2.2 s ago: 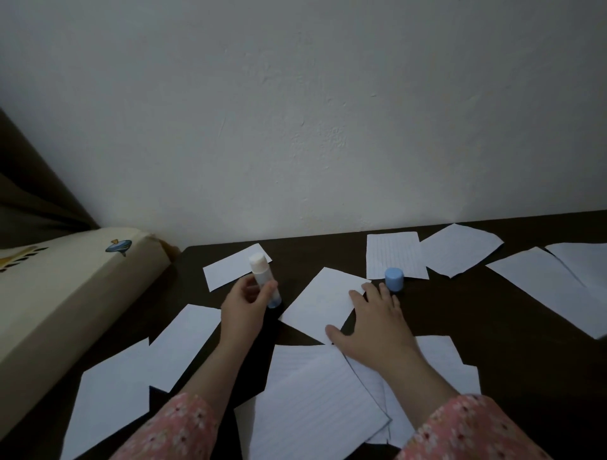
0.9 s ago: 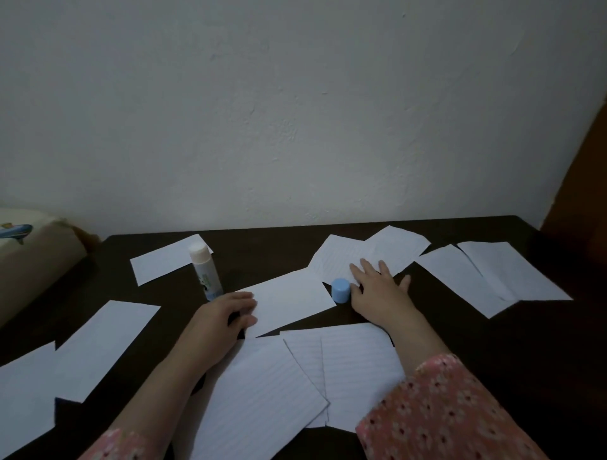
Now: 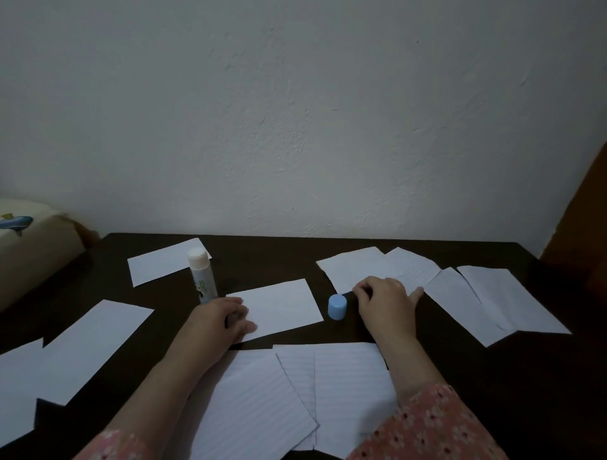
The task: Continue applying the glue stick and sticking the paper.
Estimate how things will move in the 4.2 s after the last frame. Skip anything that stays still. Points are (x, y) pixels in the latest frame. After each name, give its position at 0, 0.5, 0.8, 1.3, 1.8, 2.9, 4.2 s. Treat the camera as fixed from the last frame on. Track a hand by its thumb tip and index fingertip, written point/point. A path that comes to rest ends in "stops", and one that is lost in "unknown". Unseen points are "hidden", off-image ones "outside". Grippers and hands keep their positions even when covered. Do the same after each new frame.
lined paper piece: (356, 268) (354, 263) (353, 262) (357, 262) (305, 255) (270, 300) (278, 304)
left hand: (255, 322)/(251, 303) (255, 322)/(252, 300) (256, 319)/(254, 299) (258, 315)/(260, 297) (256, 287)/(260, 281) (241, 300)/(239, 291) (275, 301)/(276, 279)
right hand: (360, 285)/(361, 283) (353, 274)/(375, 257) (360, 272)/(375, 264) (370, 269)/(376, 277) (320, 269)/(324, 269) (311, 296)/(307, 288) (285, 305)/(281, 278)

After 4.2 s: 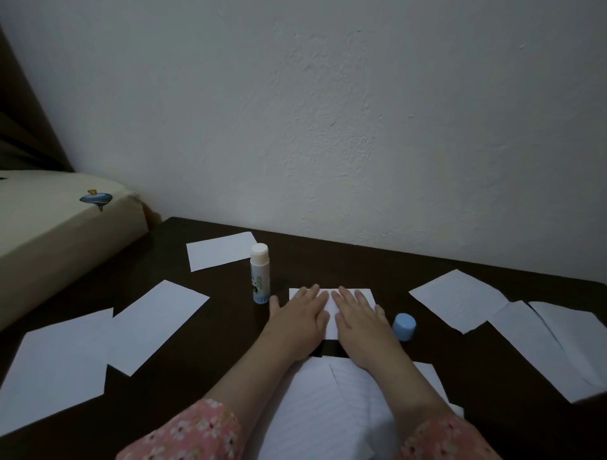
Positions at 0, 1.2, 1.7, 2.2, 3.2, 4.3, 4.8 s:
glue stick: (261, 274) (261, 274) (261, 274) (261, 274) (243, 328) (100, 303) (188, 291)
lined paper piece: (331, 311) (332, 316) (329, 315) (334, 302) (312, 368) (331, 375) (331, 375)
plain white paper piece: (155, 324) (155, 324) (155, 324) (155, 324) (155, 324) (139, 324) (250, 297)
left hand: (327, 307)/(328, 285) (315, 328)/(306, 292) (323, 322)/(306, 288) (299, 291)/(290, 280) (248, 395)/(241, 343) (104, 330)/(84, 315) (193, 308)/(181, 293)
right hand: (336, 312)/(333, 284) (341, 325)/(359, 295) (337, 318)/(353, 281) (361, 292)/(373, 260) (307, 401)/(332, 344) (164, 330)/(183, 305) (275, 303)/(289, 294)

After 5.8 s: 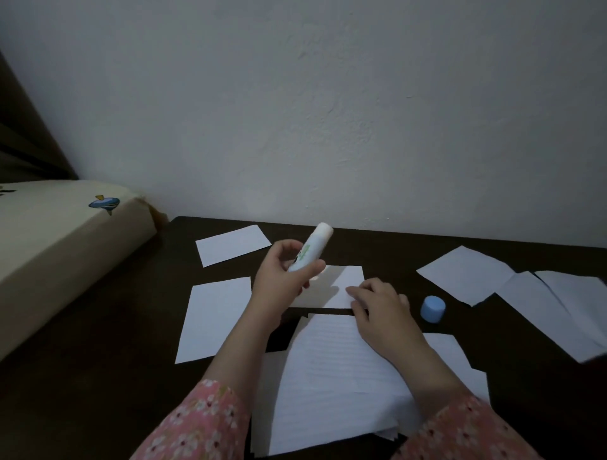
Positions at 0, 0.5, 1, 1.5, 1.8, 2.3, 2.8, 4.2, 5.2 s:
glue stick: (310, 250) (320, 259) (333, 267) (355, 277) (353, 278) (313, 267) (288, 263) (344, 248) (324, 244)
left hand: (325, 261)/(307, 245) (325, 257)/(314, 249) (346, 277)/(328, 248) (364, 291)/(355, 253) (360, 290)/(353, 249) (319, 279)/(311, 241) (296, 275)/(286, 242) (357, 259)/(347, 240) (332, 259)/(327, 238)
right hand: (353, 295)/(345, 278) (358, 300)/(351, 286) (358, 303)/(353, 277) (360, 299)/(354, 284) (361, 300)/(354, 281) (365, 302)/(353, 280) (364, 301)/(354, 280) (352, 300)/(358, 276) (353, 300)/(358, 276)

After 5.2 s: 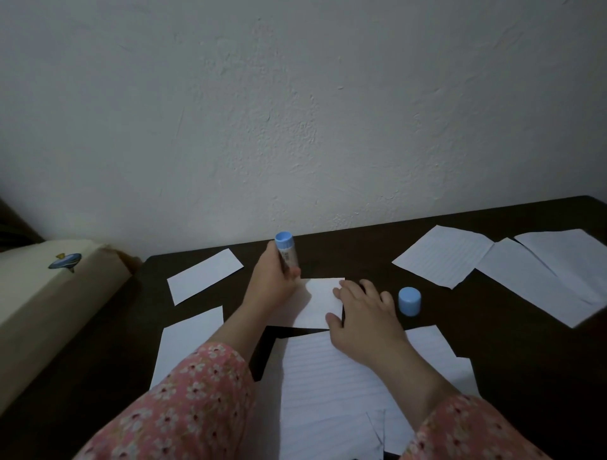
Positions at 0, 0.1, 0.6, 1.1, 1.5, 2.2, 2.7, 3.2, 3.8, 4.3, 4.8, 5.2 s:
glue stick: (288, 256) (282, 256) (266, 257) (215, 273) (250, 276) (301, 282) (314, 286) (287, 279) (235, 266) (254, 269) (258, 268) (275, 277)
plain white paper piece: (307, 304) (307, 304) (307, 304) (301, 300) (304, 297) (324, 286) (325, 286) (325, 286) (312, 295) (317, 292) (317, 295) (326, 295)
left hand: (300, 270)/(291, 249) (295, 270)/(286, 251) (276, 269)/(268, 252) (226, 265)/(203, 268) (263, 270)/(241, 265) (316, 291)/(303, 264) (324, 294)/(318, 265) (296, 289)/(289, 268) (247, 261)/(227, 253) (268, 269)/(247, 255) (274, 271)/(254, 254) (290, 282)/(274, 257)
right hand: (327, 308)/(331, 282) (327, 308)/(331, 281) (326, 308)/(331, 280) (323, 307)/(334, 290) (338, 296)/(337, 277) (333, 307)/(333, 292) (331, 311)/(331, 298) (333, 311)/(331, 293) (346, 308)/(328, 293) (335, 303)/(333, 279) (348, 310)/(325, 290) (320, 306)/(324, 287)

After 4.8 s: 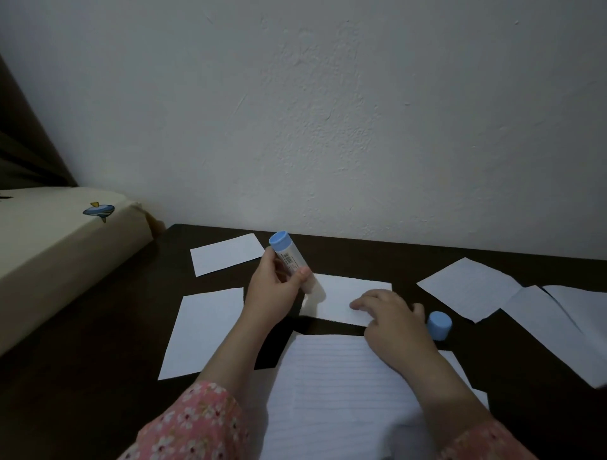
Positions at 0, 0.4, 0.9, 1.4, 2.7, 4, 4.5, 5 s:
glue stick: (293, 260) (308, 272) (335, 292) (334, 289) (280, 257) (281, 268) stops
plain white paper piece: (345, 299) (354, 301) (358, 295) (353, 296) (353, 296) (360, 304) (364, 306) (358, 313)
lined paper piece: (469, 288) (469, 288) (469, 288) (469, 288) (469, 288) (469, 288) (458, 287) (449, 272)
left hand: (308, 266)/(290, 245) (321, 280)/(309, 253) (340, 306)/(342, 275) (336, 304)/(342, 273) (295, 263)/(284, 261) (349, 317)/(338, 287) (346, 313)/(336, 288) (342, 314)/(337, 288)
right hand: (368, 320)/(348, 296) (343, 310)/(348, 292) (344, 321)/(347, 298) (344, 325)/(346, 300) (343, 324)/(347, 296) (438, 281)/(437, 270) (458, 310)/(465, 286) (457, 285)/(463, 269)

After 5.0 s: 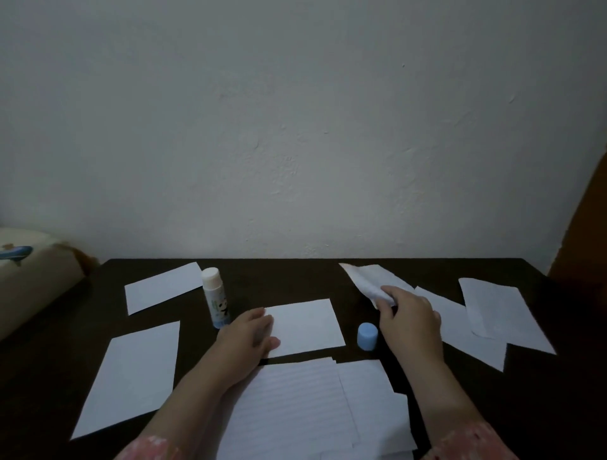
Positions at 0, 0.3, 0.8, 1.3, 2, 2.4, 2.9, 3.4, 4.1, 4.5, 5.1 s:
glue stick: (216, 299) (216, 299) (216, 299) (216, 299) (216, 299) (216, 299) (216, 299) (216, 299) (216, 299) (216, 299) (166, 317)
lined paper piece: (377, 284) (317, 268) (290, 286) (289, 314) (288, 320) (289, 327) (284, 326) (280, 326) (279, 330) (275, 334) (271, 328)
left hand: (279, 336)/(276, 311) (282, 315)/(279, 290) (258, 288)/(267, 279) (263, 317)/(248, 290) (266, 324)/(262, 321) (261, 326)/(258, 321) (280, 324)/(278, 301) (276, 326)/(257, 304) (261, 355)/(251, 323) (228, 311)/(197, 287) (174, 350)/(158, 334)
right hand: (382, 295)/(388, 279) (330, 279)/(336, 260) (318, 286)/(338, 262) (325, 300)/(328, 282) (325, 306)/(327, 295) (323, 320)/(327, 308) (287, 331)/(276, 302) (283, 330)/(296, 295) (272, 338)/(304, 301) (273, 320)/(305, 288) (281, 322)/(297, 285)

